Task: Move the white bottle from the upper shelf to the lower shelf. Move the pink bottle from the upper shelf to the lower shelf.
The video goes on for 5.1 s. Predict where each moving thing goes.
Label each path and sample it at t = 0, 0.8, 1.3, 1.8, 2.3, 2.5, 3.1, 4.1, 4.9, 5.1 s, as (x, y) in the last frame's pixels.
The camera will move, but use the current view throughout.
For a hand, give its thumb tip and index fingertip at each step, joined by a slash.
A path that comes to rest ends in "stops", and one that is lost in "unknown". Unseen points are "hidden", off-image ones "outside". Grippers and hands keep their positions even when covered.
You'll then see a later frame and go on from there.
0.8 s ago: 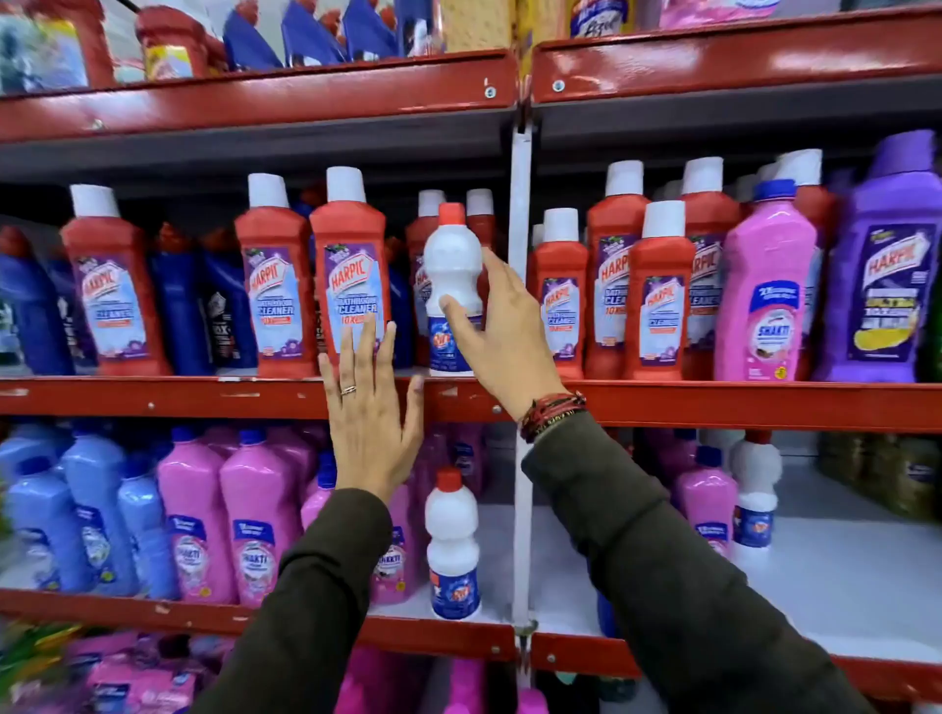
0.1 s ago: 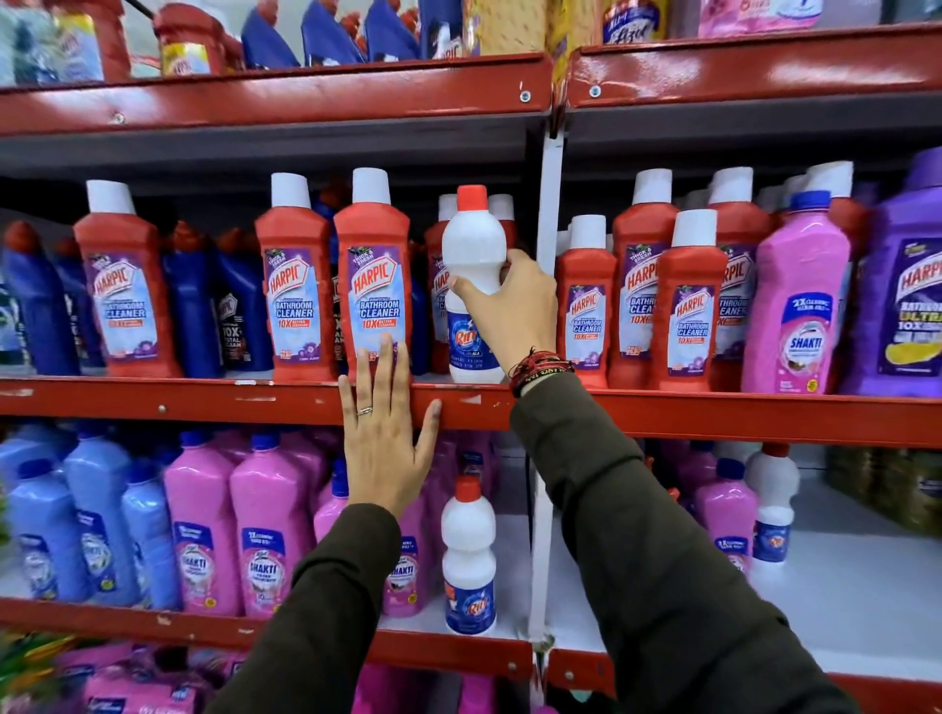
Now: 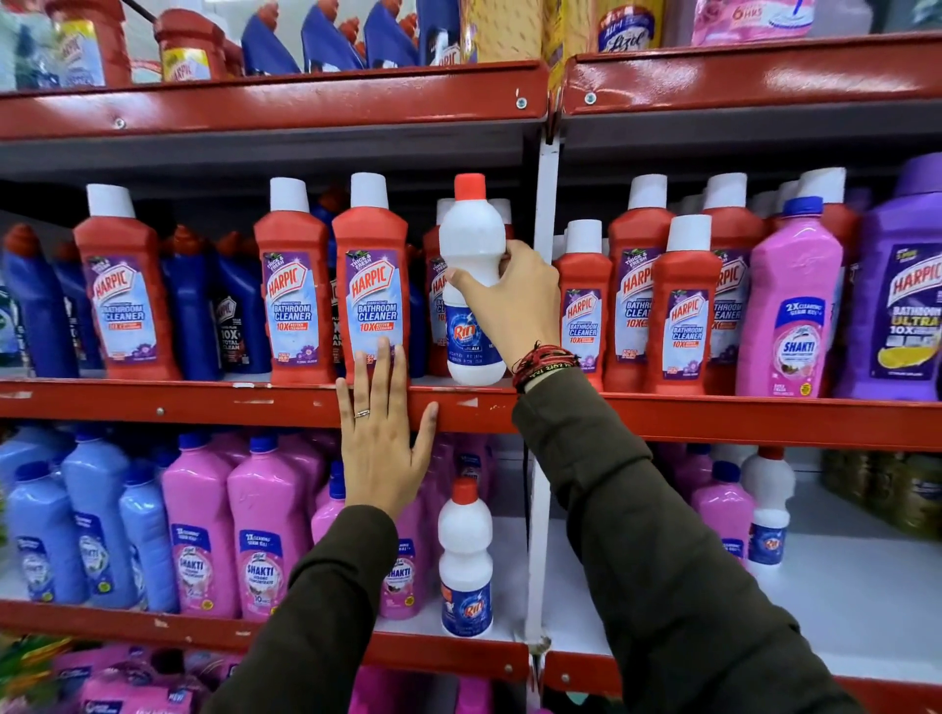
white bottle with red cap: (473, 283) (658, 376) (839, 483) (891, 562) (820, 534) (815, 537) stops
left hand: (426, 404)/(392, 352) (529, 446)/(499, 389) (724, 555)/(700, 492) (801, 654)/(776, 638) (792, 652)/(775, 642) (792, 652)/(773, 641) (797, 653)/(771, 626) (518, 652)/(491, 602) (463, 654)/(425, 631) (463, 659)/(423, 625)
right hand: (447, 264)/(489, 263) (646, 365)/(657, 339) (830, 484)/(841, 441) (882, 572)/(887, 524) (815, 540)/(818, 507) (809, 546)/(810, 510) (830, 562)/(857, 517) (598, 621)/(589, 581) (453, 567)/(475, 527) (464, 565)/(489, 521)

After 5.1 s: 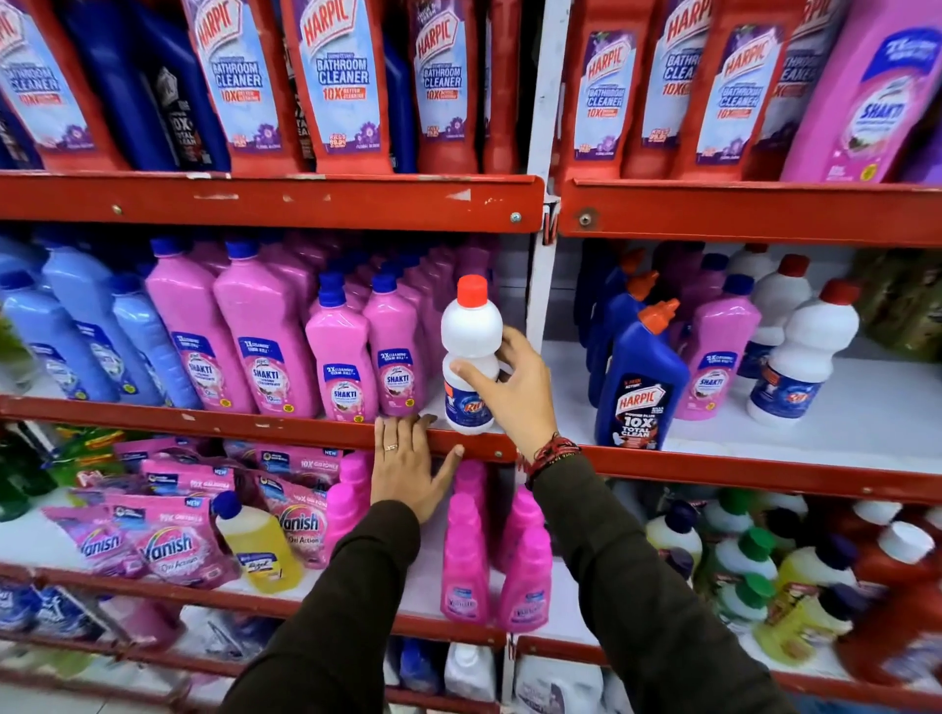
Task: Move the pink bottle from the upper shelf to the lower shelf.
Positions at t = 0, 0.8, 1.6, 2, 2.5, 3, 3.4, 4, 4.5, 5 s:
white bottle with red cap: (471, 355) (774, 402) (908, 389) stops
pink Shakti bottle with blue cap: (871, 77) (871, 77) (871, 77) (871, 77) (871, 77) (871, 77) (886, 30) outside (805, 290) (745, 367)
left hand: (458, 445)/(423, 421) (635, 485)/(616, 435) (773, 474)/(716, 429) (762, 470)/(720, 427) (768, 369)/(748, 302) (699, 214)/(674, 132) (701, 215)/(674, 134) (696, 220)/(671, 142) (641, 370)/(612, 312) (634, 433)/(586, 391)
right hand: (457, 367)/(483, 330) (728, 400)/(768, 367) (839, 394)/(865, 359) (846, 399)/(901, 353) (877, 302)/(938, 234) (914, 72)/(937, 37) (893, 70)/(916, 35) outside (824, 326)/(829, 288) (756, 399)/(766, 369)

